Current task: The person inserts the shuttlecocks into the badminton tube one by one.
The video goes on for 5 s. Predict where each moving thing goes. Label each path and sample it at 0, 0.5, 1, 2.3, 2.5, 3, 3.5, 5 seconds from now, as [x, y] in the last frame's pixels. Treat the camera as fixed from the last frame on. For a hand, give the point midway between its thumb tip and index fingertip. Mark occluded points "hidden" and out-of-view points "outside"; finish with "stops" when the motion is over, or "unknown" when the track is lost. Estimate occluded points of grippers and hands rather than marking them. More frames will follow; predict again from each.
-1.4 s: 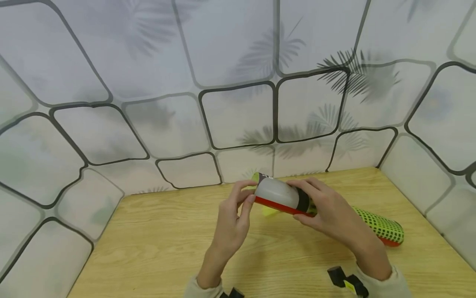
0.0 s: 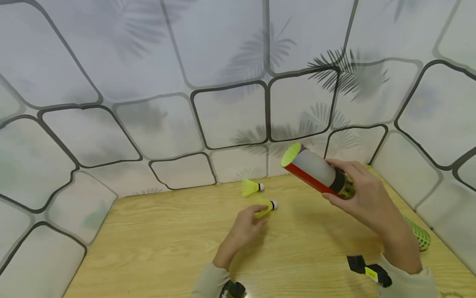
green and red badminton tube: [345, 187] [344, 187] [340, 187] [298, 202] [297, 202] [299, 202] [301, 202] [326, 192]
yellow shuttlecock: [266, 208] [255, 211] [238, 193] [225, 182] [229, 182] [234, 179] [236, 178] hidden
left hand: [266, 213] [251, 205] [233, 189] [230, 185] [236, 187] [242, 188] [249, 187] [242, 187]
right hand: [325, 179] [324, 180] [320, 181] [280, 196] [279, 196] [280, 197] [282, 198] [307, 185]

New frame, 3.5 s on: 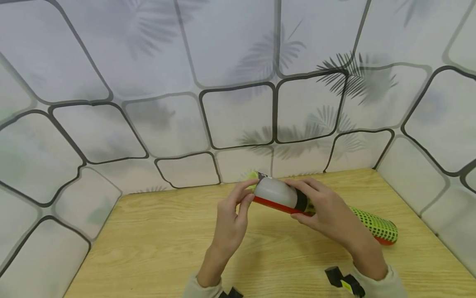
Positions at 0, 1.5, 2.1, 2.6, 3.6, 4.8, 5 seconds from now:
green and red badminton tube: [307, 204] [333, 194] [340, 193] [344, 192] [320, 197] [306, 201] [307, 200]
yellow shuttlecock: [257, 188] [257, 188] [257, 187] [253, 191] [231, 172] [249, 175] [251, 174]
left hand: [256, 187] [247, 187] [255, 187] [249, 187] [225, 172] [245, 178] [247, 178]
right hand: [288, 200] [313, 187] [319, 184] [322, 184] [301, 189] [288, 193] [288, 193]

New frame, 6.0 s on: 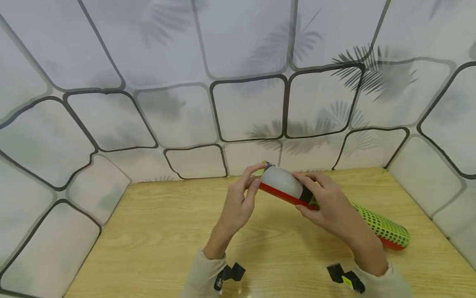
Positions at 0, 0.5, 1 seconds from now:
green and red badminton tube: [313, 201] [308, 208] [296, 217]
left hand: [263, 172] [237, 177] [203, 185]
right hand: [294, 191] [272, 196] [255, 213]

